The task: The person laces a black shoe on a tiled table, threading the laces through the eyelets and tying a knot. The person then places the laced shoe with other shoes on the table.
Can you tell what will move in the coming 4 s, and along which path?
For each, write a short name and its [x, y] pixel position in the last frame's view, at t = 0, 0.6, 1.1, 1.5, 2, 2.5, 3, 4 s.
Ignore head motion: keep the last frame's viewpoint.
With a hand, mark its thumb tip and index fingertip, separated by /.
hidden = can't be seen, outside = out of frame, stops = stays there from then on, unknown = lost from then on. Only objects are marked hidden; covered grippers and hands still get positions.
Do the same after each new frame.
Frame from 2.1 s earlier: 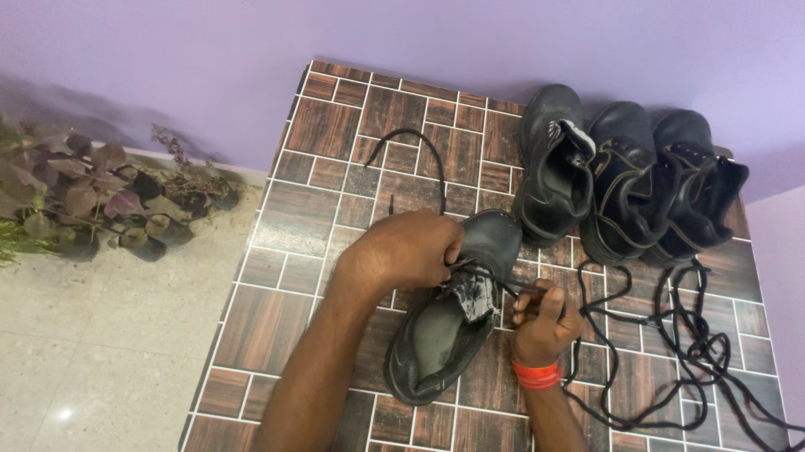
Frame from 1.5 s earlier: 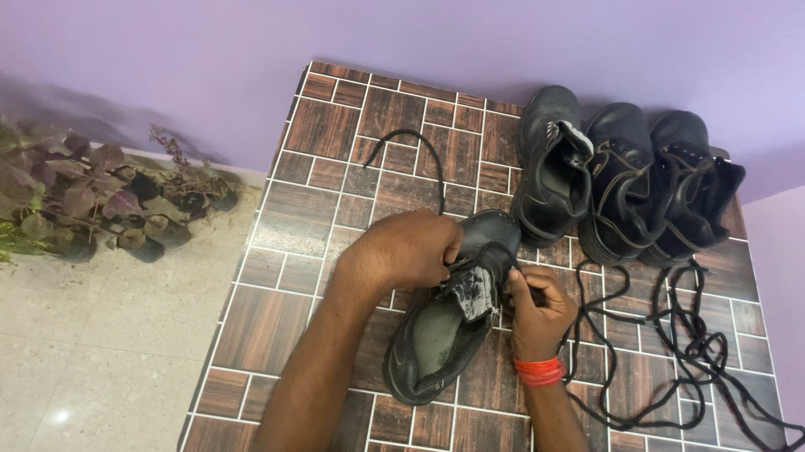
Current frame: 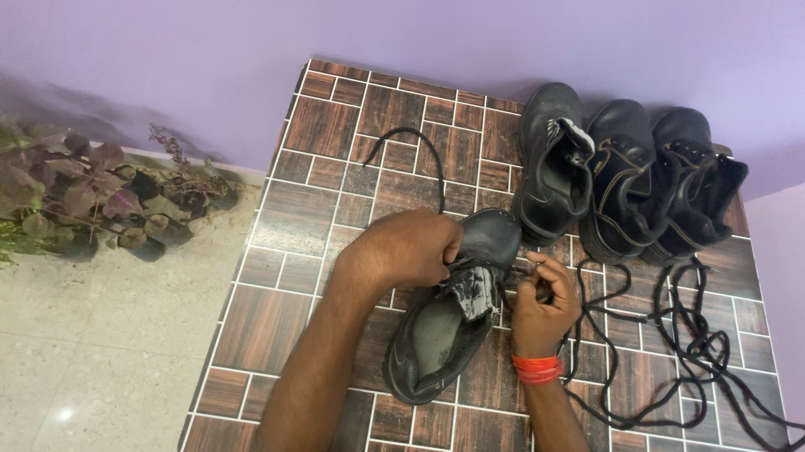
black shoelace: [516, 279] [503, 266] [525, 280] [513, 272] [519, 279] [508, 285] [528, 286] [506, 279]
left hand: [433, 274]/[436, 266] [434, 276]/[435, 267] [433, 273]/[437, 266] [437, 276]/[442, 262] [444, 279]/[456, 254] [443, 280]/[427, 275] [435, 275]/[428, 278] [442, 279]/[430, 281]
right hand: [528, 280]/[529, 268] [505, 271]/[502, 273] [545, 282]/[544, 277] [523, 277]/[531, 310] [549, 280]/[560, 266] [501, 282]/[509, 290] [551, 293]/[554, 292] [504, 288]/[513, 302]

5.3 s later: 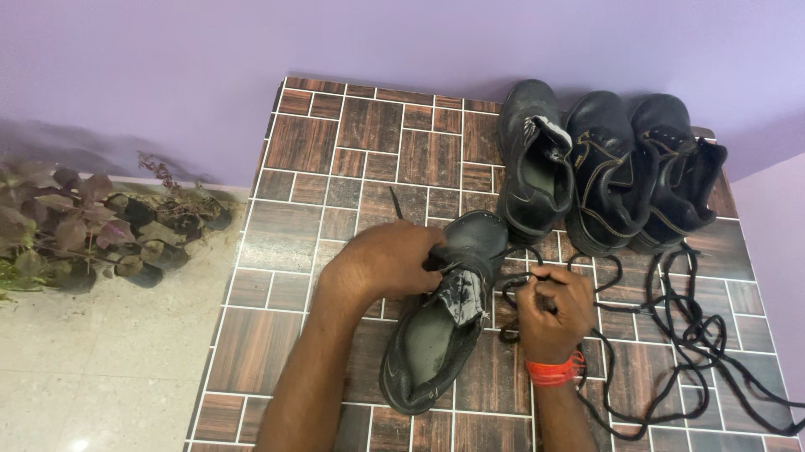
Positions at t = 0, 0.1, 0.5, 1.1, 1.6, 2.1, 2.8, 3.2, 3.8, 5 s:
black shoelace: [514, 284] [514, 284] [510, 271] [504, 272] [510, 285] [508, 282] [518, 267] [520, 268] [520, 272] [539, 292]
left hand: [431, 280]/[430, 263] [431, 281]/[436, 263] [429, 282]/[435, 257] [429, 283]/[435, 263] [433, 281]/[436, 266] [438, 282]/[439, 267] [446, 284]/[438, 273] [445, 283]/[437, 272] [444, 285]/[436, 280] [445, 282]/[434, 272]
right hand: [530, 277]/[534, 287] [519, 277]/[522, 285] [506, 283]/[509, 298] [489, 284]/[496, 301] [521, 272]/[530, 282] [519, 277]/[528, 291] [496, 280]/[504, 292] [495, 278]/[527, 316] [508, 284]/[519, 317] [510, 273]/[525, 297]

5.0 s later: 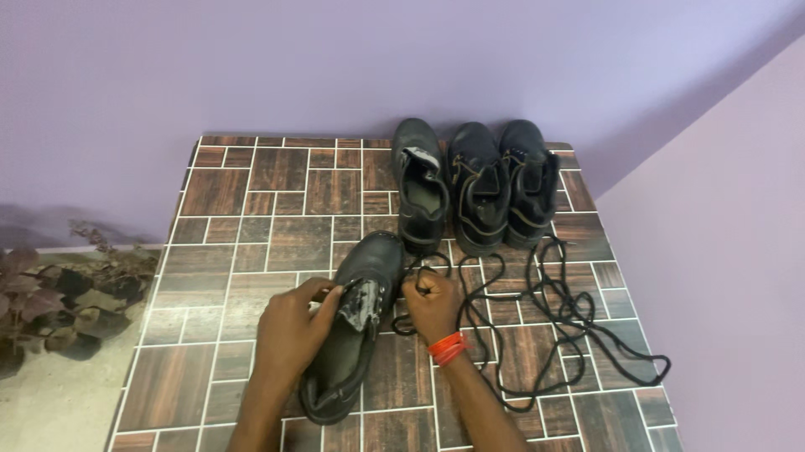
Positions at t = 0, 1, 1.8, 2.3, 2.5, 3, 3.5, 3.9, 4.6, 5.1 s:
black shoe with grey tongue: [353, 324] [324, 269] [296, 210] stops
black shoe with grey tongue: [420, 185] [420, 185] [420, 185] [393, 181] [402, 180] stops
black shoe with yellow stitching: [478, 188] [478, 188] [478, 188] [478, 188] [478, 188] [478, 188] [478, 188] [478, 188] [456, 225] [454, 228]
black shoelace: [413, 286] [397, 285] [427, 300] stops
left hand: [337, 294]/[332, 287] [359, 336]/[314, 309] [408, 264]/[378, 223] [396, 256]/[358, 213] [390, 254]/[345, 215] [389, 253]/[368, 218] [390, 256]/[390, 231] [388, 251]/[384, 233] [401, 256]/[401, 243] [382, 278]/[394, 256]
right hand: [410, 279]/[425, 298] [401, 272]/[423, 290] [415, 263]/[440, 232] [418, 264]/[420, 256] [420, 265]/[420, 258] [425, 266]/[428, 262] [486, 249]/[524, 216] [476, 254]/[498, 226] [499, 256]/[490, 236] [475, 248]/[485, 232]

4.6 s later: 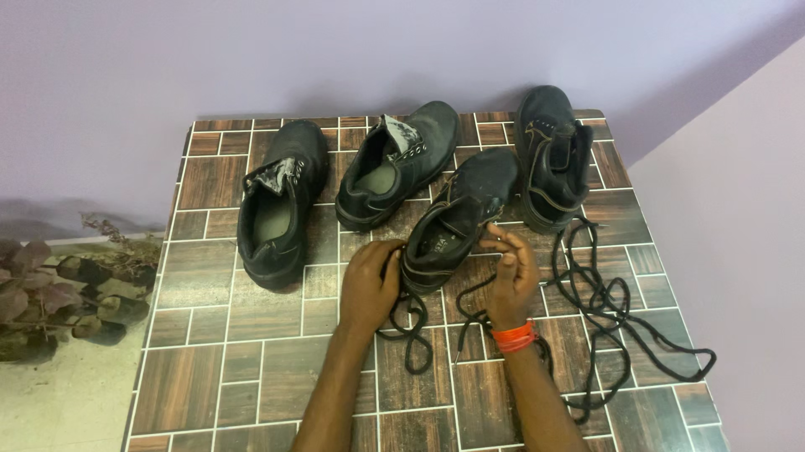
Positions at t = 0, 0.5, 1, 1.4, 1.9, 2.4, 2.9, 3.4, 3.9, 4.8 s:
black shoelace: [410, 323] [410, 323] [395, 322] [403, 329] [397, 331] [390, 326] [391, 322] [380, 321] [380, 319] [393, 349]
black shoelace: [475, 314] [475, 314] [475, 314] [475, 314] [475, 314] [475, 314] [475, 314] [475, 314] [475, 314] [511, 310]
left hand: [399, 255]/[399, 240] [379, 280]/[391, 255] [352, 286]/[358, 268] [386, 298]/[376, 280] [377, 295]/[372, 280] [339, 299]/[354, 270] [418, 333]/[335, 248] [369, 290]/[368, 262] [352, 279]/[352, 261] [401, 298]/[402, 289]
right hand: [509, 254]/[500, 230] [483, 242]/[494, 223] [507, 239]/[513, 225] [430, 284]/[436, 268] [444, 274]/[446, 266] [447, 273]/[448, 276] [514, 248]/[527, 241] [552, 239]/[562, 232] [668, 292]/[679, 291] [556, 242]/[557, 238]

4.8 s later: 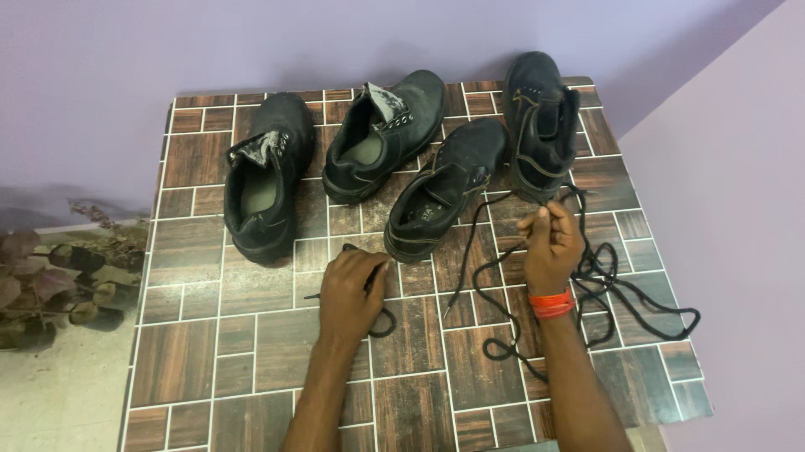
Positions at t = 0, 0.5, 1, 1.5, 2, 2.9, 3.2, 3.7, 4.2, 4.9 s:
black shoe with yellow stitching: [447, 188] [447, 188] [447, 188] [447, 188] [447, 188] [447, 188] [439, 189] [428, 211] [427, 220] [433, 178]
black shoelace: [375, 314] [355, 286] [360, 287] [333, 277] stops
black shoelace: [493, 274] [481, 284] [477, 288] [485, 266] [478, 269] [482, 269] [480, 271] [492, 253] [491, 236] [499, 213]
left hand: [385, 267]/[387, 258] [314, 262]/[322, 234] [372, 265]/[357, 235] [402, 284]/[378, 233] [384, 272]/[370, 233] [361, 250]/[359, 225] [414, 261]/[387, 214] [412, 279]/[388, 261] [413, 294]/[395, 254] [422, 246]/[396, 208]
right hand: [541, 207]/[542, 203] [496, 233]/[509, 226] [461, 269]/[458, 261] [514, 226]/[511, 221] [490, 232]/[492, 226] [505, 225]/[502, 214] [505, 224]/[504, 214] [503, 222]/[503, 212] [494, 223]/[495, 216] [505, 217]/[504, 208]

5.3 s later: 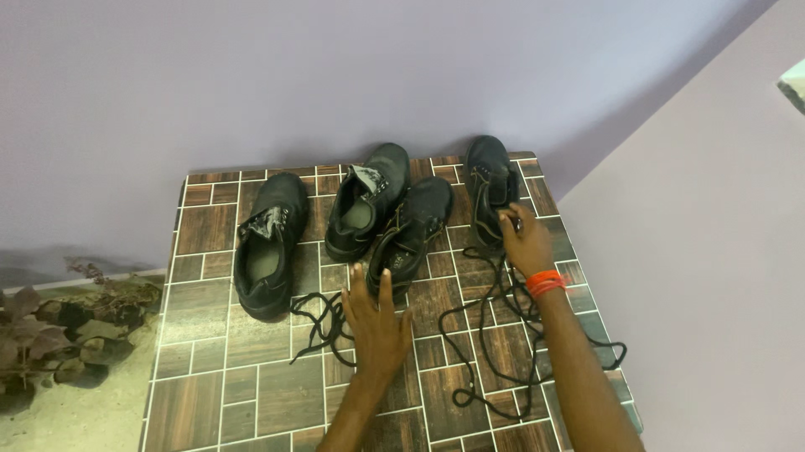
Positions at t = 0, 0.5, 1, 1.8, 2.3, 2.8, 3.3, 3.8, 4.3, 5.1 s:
black shoe with yellow stitching: [492, 191] [501, 194] [463, 267] [460, 289] [403, 338] [385, 351] [389, 345] [393, 345] stops
black shoelace: [475, 329] [475, 329] [475, 329] [527, 363] [485, 375] [448, 391] [452, 370] [462, 418] outside [470, 413]
left hand: [413, 305]/[387, 271] [496, 368]/[489, 320] [438, 344]/[410, 304] [439, 348]/[424, 333] [371, 412]/[360, 383] [353, 416]/[341, 377] [401, 387]/[396, 343] [411, 382]/[396, 354] [410, 387]/[395, 367] [411, 384]/[393, 354]
right hand: [503, 218]/[510, 206] [477, 238]/[489, 226] [445, 333]/[445, 307] [569, 332]/[566, 324] [483, 344]/[481, 337] [459, 346]/[462, 339] [456, 344]/[463, 344] [468, 353]/[473, 360] [472, 346]/[469, 339] [457, 357]/[463, 352]

